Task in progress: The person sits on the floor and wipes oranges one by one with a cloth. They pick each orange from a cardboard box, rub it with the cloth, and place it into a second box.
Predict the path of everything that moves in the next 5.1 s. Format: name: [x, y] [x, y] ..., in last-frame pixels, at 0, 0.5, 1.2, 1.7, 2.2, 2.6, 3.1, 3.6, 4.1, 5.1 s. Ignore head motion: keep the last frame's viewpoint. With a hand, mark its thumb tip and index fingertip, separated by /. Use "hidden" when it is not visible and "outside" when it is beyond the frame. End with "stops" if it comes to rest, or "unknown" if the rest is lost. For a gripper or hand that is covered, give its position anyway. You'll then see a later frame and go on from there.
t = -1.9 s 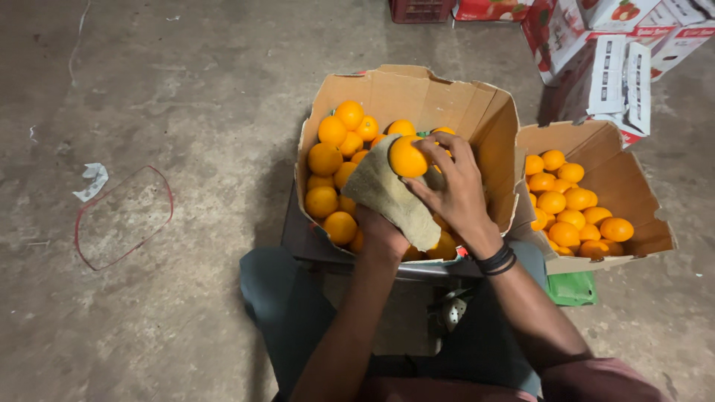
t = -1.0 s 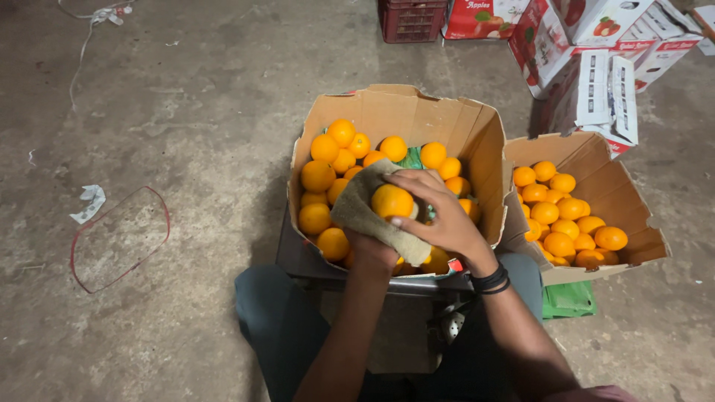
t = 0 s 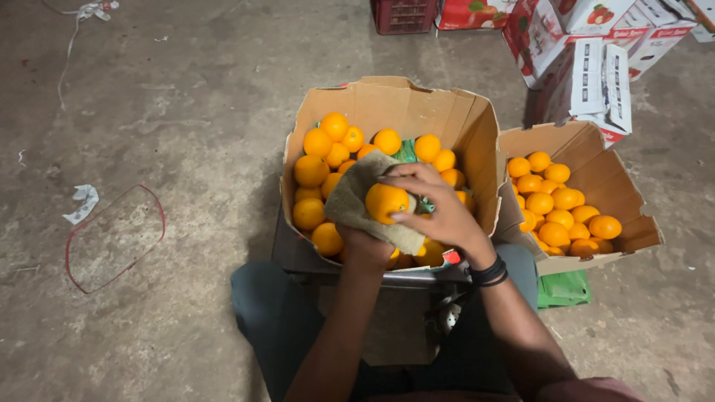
orange: [387, 202] [386, 192] [389, 197] [391, 196] [393, 197] [402, 170] [383, 197] [387, 204] [400, 183] [398, 182]
right hand: [398, 218]/[388, 181] [390, 205]/[393, 161] [385, 215]/[388, 175] [387, 216]/[390, 176] [393, 212]/[393, 174] [396, 195]/[403, 156] [384, 222]/[391, 184] [388, 218]/[388, 183] [390, 204]/[402, 163] [392, 205]/[403, 162]

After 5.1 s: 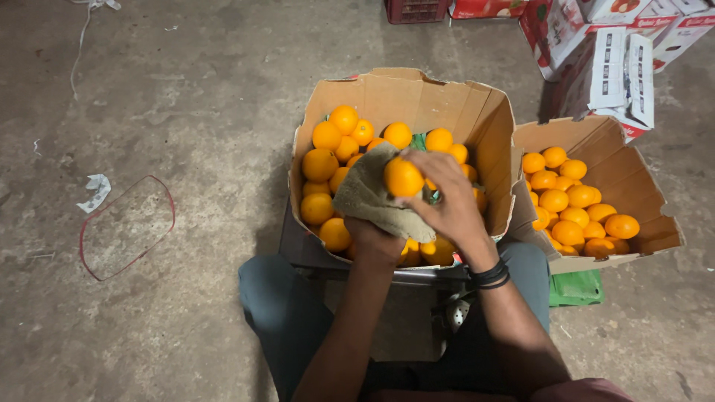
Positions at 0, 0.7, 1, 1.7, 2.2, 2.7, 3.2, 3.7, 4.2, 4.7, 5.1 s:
grey-green wiping cloth: [373, 195] [372, 198] [365, 198] [372, 194] [370, 194] [363, 197] [362, 196] [360, 197] [358, 198] [366, 193] [375, 182]
orange: [404, 178] [394, 177] [393, 189] [401, 174] [400, 183] [390, 193] [391, 189] [390, 198] [387, 201] [392, 179] [408, 159]
right hand: [397, 201]/[409, 157] [403, 205]/[405, 161] [393, 213]/[398, 166] [403, 201]/[412, 163] [395, 206]/[403, 162] [398, 208]/[400, 175] [395, 218]/[395, 172] [397, 221]/[391, 177] [392, 208]/[398, 168] [395, 203]/[407, 150] [403, 182]/[421, 144]

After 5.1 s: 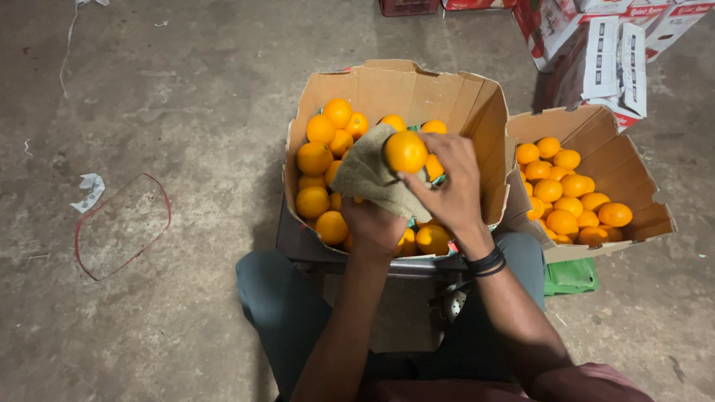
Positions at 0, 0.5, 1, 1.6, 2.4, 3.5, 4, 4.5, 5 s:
grey-green wiping cloth: [373, 176] [371, 170] [366, 163] [372, 165] [369, 168] [370, 169] [373, 172] [374, 173] [374, 165]
orange: [406, 153] [401, 157] [388, 161] [400, 156] [399, 173] [401, 174] [404, 169] [405, 168] [403, 159]
left hand: [347, 174]/[373, 147] [351, 160]/[379, 137] [347, 153]/[377, 130] [381, 183]/[387, 140] [351, 160]/[381, 136] [355, 159]/[380, 138] [352, 164]/[378, 140] [353, 161]/[380, 139] [354, 151]/[378, 130]
right hand: [401, 176]/[419, 137] [394, 184]/[406, 141] [398, 184]/[403, 145] [402, 181]/[411, 142] [401, 179]/[411, 137] [396, 195]/[397, 156] [399, 183]/[407, 147] [393, 181]/[405, 143] [400, 180]/[410, 139]

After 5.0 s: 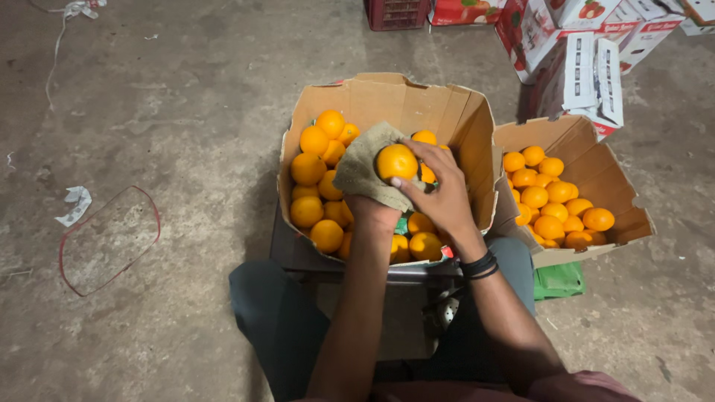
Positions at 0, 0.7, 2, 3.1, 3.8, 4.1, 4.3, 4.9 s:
grey-green wiping cloth: [368, 171] [363, 174] [367, 171] [379, 176] [363, 196] [363, 197] [364, 197] [366, 188]
orange: [397, 164] [392, 167] [396, 176] [499, 132] [558, 193] stops
orange: hidden hidden hidden hidden [363, 155] [363, 152] [363, 152] [386, 178]
left hand: [348, 158]/[371, 137] [344, 161]/[367, 137] [355, 158]/[379, 140] [345, 170]/[367, 150] [333, 187]/[348, 165] [333, 189]/[353, 171] [332, 192]/[353, 173] [344, 173]/[366, 157]
right hand: [394, 185]/[403, 145] [392, 189]/[391, 150] [394, 201]/[393, 156] [482, 145]/[518, 122] [387, 137]/[375, 115] [375, 165]/[357, 151] [373, 158]/[356, 141] [409, 154]/[406, 145]

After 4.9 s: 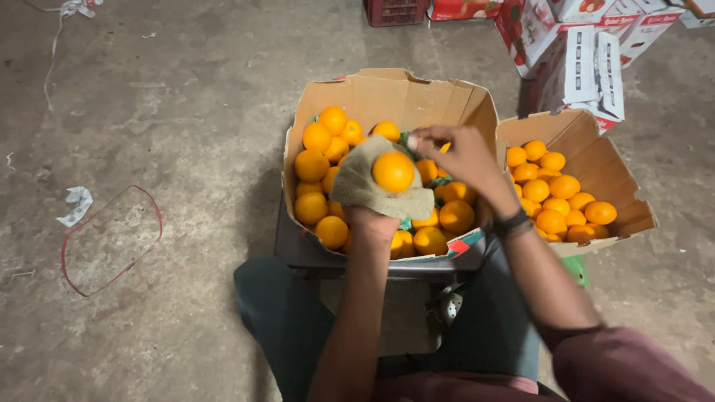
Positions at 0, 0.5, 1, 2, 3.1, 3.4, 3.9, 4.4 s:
grey-green wiping cloth: [372, 182] [385, 181] stops
orange: [393, 172] [407, 186] [411, 180] [407, 177] [408, 179] [407, 174] [410, 173] [415, 186]
left hand: [350, 167]/[372, 151] [375, 165]/[408, 152] [379, 167]/[418, 156] [373, 164]/[405, 153] [366, 165]/[402, 152] [363, 168]/[391, 150] [360, 172]/[390, 149] [365, 169]/[395, 151]
right hand: [417, 147]/[413, 138] [411, 177]/[407, 165] [413, 183]/[415, 166] [409, 188]/[410, 164] [409, 176]/[407, 152] [404, 194]/[408, 153] [411, 186]/[415, 152] [420, 194]/[416, 162]

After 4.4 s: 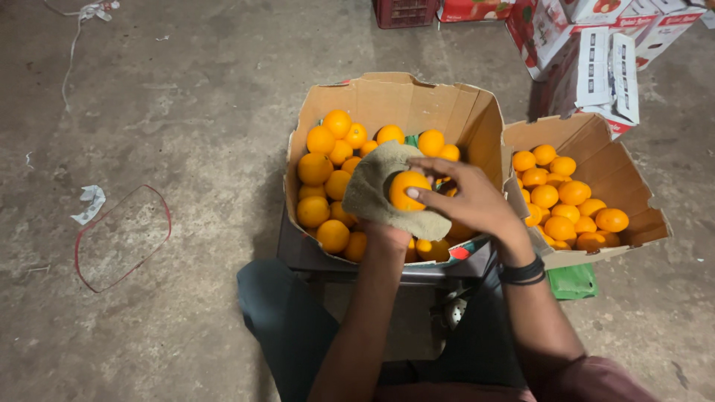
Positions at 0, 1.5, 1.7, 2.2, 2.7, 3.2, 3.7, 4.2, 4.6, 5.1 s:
orange: [410, 191] [405, 178] [397, 188] [404, 181] [406, 178] [401, 180] [399, 195] [397, 186] [401, 178] [400, 188]
left hand: [363, 174]/[393, 156] [353, 179]/[378, 155] [360, 174]/[395, 157] [359, 177]/[387, 159] [357, 176]/[383, 158] [357, 173]/[385, 154] [368, 174]/[394, 161] [365, 173]/[386, 158] [361, 173]/[390, 157] [369, 173]/[399, 160]
right hand: [414, 199]/[411, 167] [401, 195]/[405, 158] [400, 201]/[398, 170] [400, 200]/[403, 161] [404, 198]/[406, 158] [404, 176]/[415, 155] [394, 183]/[410, 193] [394, 200]/[397, 171] [397, 193]/[404, 155] [411, 181]/[407, 167]

